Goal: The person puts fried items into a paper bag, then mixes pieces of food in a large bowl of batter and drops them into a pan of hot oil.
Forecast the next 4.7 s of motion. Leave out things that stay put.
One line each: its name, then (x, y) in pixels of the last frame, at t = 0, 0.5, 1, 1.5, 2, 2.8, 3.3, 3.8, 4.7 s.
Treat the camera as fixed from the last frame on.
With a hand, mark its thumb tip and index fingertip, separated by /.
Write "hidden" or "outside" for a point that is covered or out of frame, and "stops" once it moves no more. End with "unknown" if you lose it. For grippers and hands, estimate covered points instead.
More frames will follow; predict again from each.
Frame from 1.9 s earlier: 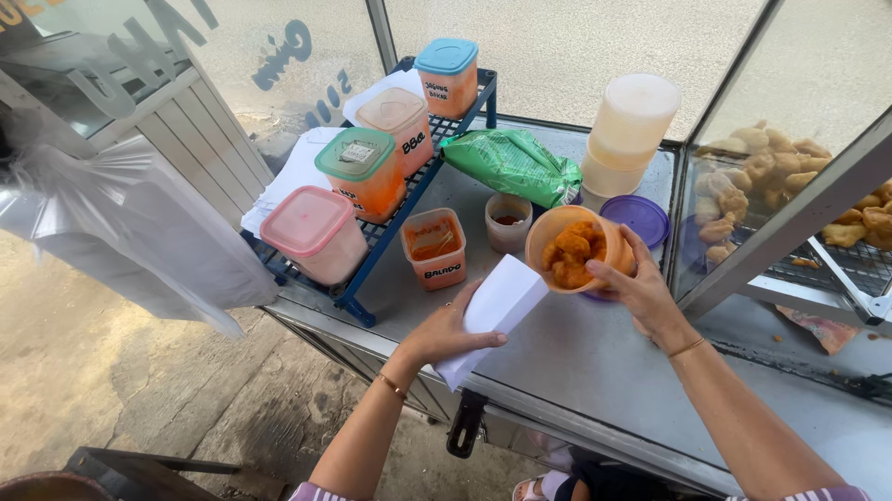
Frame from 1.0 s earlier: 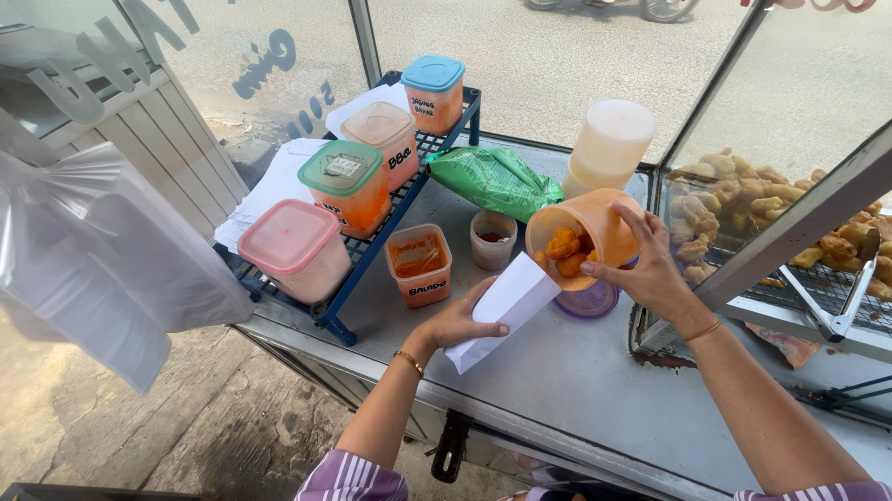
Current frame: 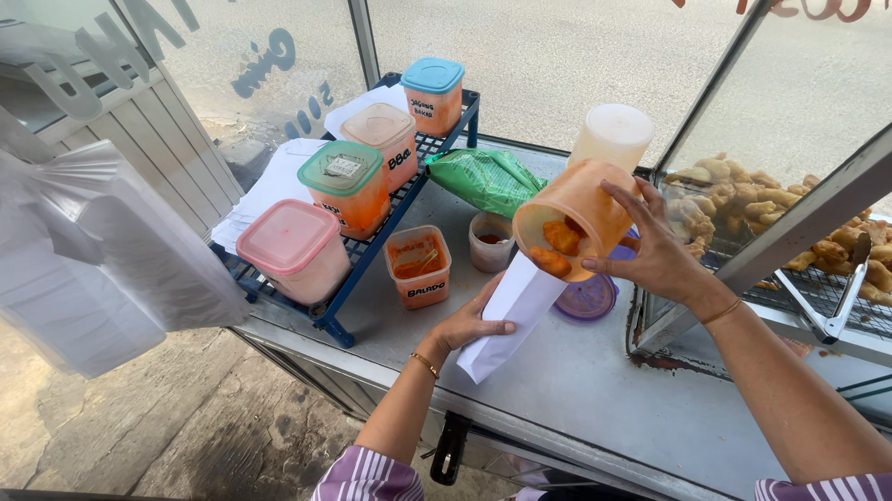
orange plastic tub: (578, 220) (577, 217) (570, 221) (570, 217) (554, 207) (561, 197) (574, 200) (578, 205) (593, 262)
white paper bag: (511, 315) (512, 311) (511, 286) (491, 295) (517, 283) (526, 282) (516, 288) (509, 301) (516, 305)
seasoned fried pieces: (559, 246) (548, 245) (563, 221) (560, 217) (522, 255) (529, 241) (518, 250) (505, 260) (515, 261)
left hand: (515, 330)/(509, 271) (516, 323)/(510, 266) (522, 313)/(470, 257) (525, 315)/(447, 269) (547, 301)/(476, 243) (549, 293)/(489, 236) (546, 297)/(477, 235) (548, 282)/(464, 235) (541, 282)/(481, 246)
right hand: (587, 267)/(600, 187) (589, 265)/(604, 186) (596, 249)/(609, 177) (605, 235)/(615, 175) (558, 265)/(567, 171) (556, 259)/(572, 166) (581, 246)/(610, 165) (566, 244)/(614, 169) (620, 268)/(614, 270)

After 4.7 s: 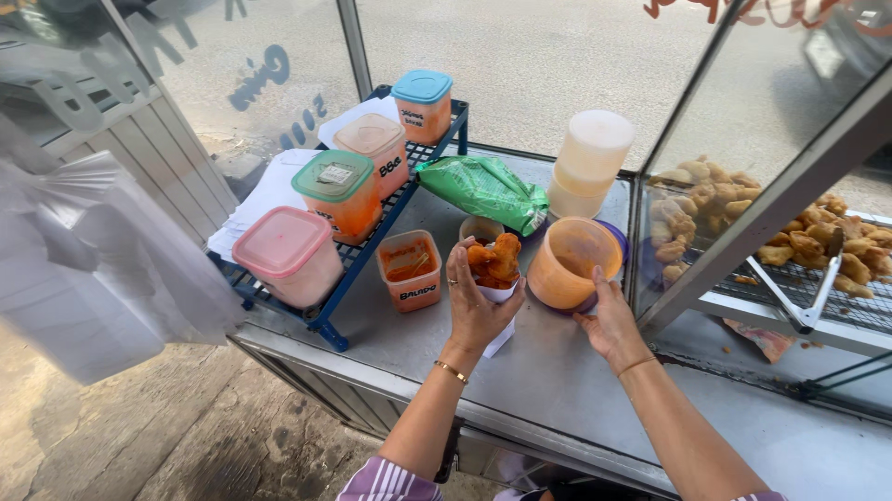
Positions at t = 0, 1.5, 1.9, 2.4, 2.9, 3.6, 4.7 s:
white paper bag: (496, 303) (680, 373) (675, 378) (668, 402) (667, 418) (875, 488) hidden
seasoned fried pieces: (493, 260) (708, 318) (703, 318) (707, 342) (701, 353) outside hidden
left hand: (520, 280)/(460, 245) (722, 387)/(666, 293) (668, 374)/(617, 294) (406, 341)/(393, 337) (217, 349)/(196, 339) (479, 343)/(458, 309) (730, 496)/(720, 434)
right hand: (599, 268)/(595, 271) (665, 373)/(763, 328) (673, 389)/(775, 352) (615, 472)/(634, 470) outside/(634, 497) (537, 457)/(517, 424) outside

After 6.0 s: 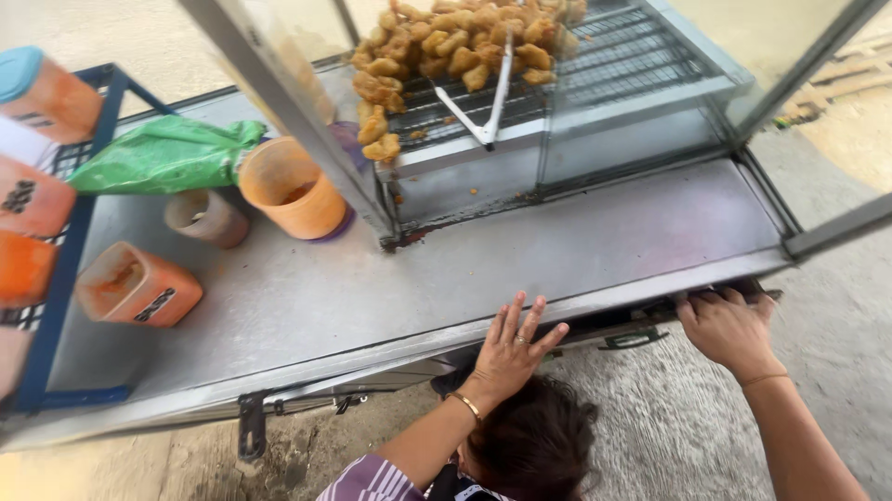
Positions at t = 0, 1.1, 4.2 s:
left hand: (536, 349)/(566, 325) (308, 383)/(360, 348) unknown
right hand: (688, 308)/(694, 303) (504, 401)/(500, 364) outside

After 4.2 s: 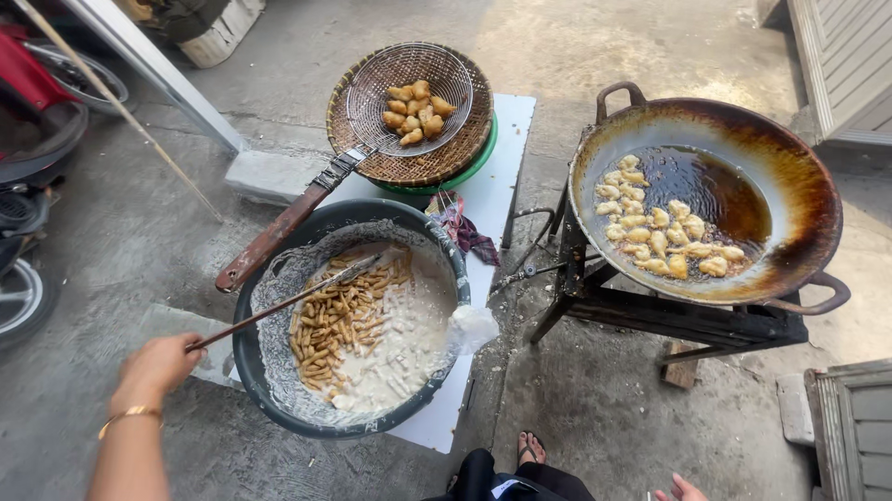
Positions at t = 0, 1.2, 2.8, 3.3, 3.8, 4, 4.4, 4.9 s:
clear plastic glove: (471, 328) (471, 328) (471, 328) (471, 328) (471, 328) (471, 328) (471, 328) (432, 335)
right hand: (661, 448)/(662, 459) (528, 265)/(521, 250) (485, 259)/(485, 251) (488, 257)/(487, 248) (508, 296)/(506, 285) (530, 328)/(535, 321) (498, 366)/(492, 348) (417, 317)/(417, 309)

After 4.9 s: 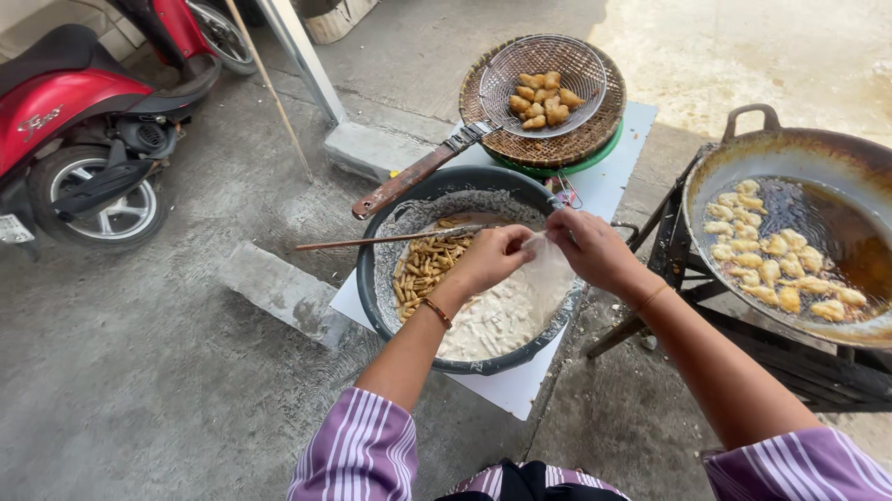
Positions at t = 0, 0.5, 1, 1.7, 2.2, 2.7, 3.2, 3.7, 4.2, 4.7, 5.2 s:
clear plastic glove: (546, 267) (485, 249) (481, 258) (508, 275) (508, 276) (503, 269) (521, 255) (518, 257) (514, 254) (513, 255) (521, 262)
left hand: (534, 254)/(535, 242) (480, 221)/(484, 230) (462, 235)/(467, 238) (512, 304)/(517, 285) (518, 317)/(528, 298) (521, 321)/(514, 305) (525, 330)/(517, 336) (519, 305)/(513, 295) (483, 263)/(500, 268) (521, 306)/(510, 299) (505, 289)/(504, 291)
right hand: (549, 236)/(550, 229) (495, 216)/(494, 212) (480, 281)/(479, 278) (519, 261)/(494, 260) (513, 260)/(495, 252) (527, 222)/(490, 227) (511, 203)/(517, 199) (509, 213)/(503, 223) (491, 246)/(491, 241) (525, 211)/(503, 224) (527, 223)/(509, 234)

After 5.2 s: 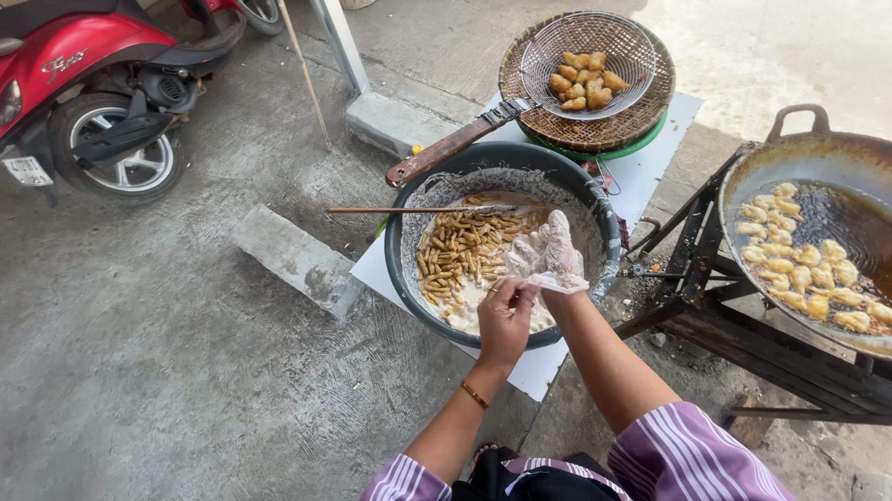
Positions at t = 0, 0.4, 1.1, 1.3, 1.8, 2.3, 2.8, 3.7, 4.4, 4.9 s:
clear plastic glove: (549, 256) (545, 267) (533, 268) (518, 274) (517, 244) (555, 312) (472, 306) (496, 321) (505, 332) (493, 336)
left hand: (537, 286)/(534, 287) (551, 314)/(543, 293) (537, 299)/(533, 298) (536, 304)/(535, 304) (559, 295)/(553, 282) (442, 281)/(433, 268) (431, 280)/(424, 265) (431, 279)/(426, 266) (430, 284)/(425, 271) (405, 272)/(388, 267)
right hand: (560, 217)/(537, 225) (543, 227)/(527, 229) (505, 265)/(512, 252) (493, 280)/(492, 252) (491, 264)/(488, 251) (533, 315)/(533, 316) (440, 287)/(436, 283) (469, 332)/(469, 331) (478, 340)/(473, 337) (466, 338)/(462, 342)

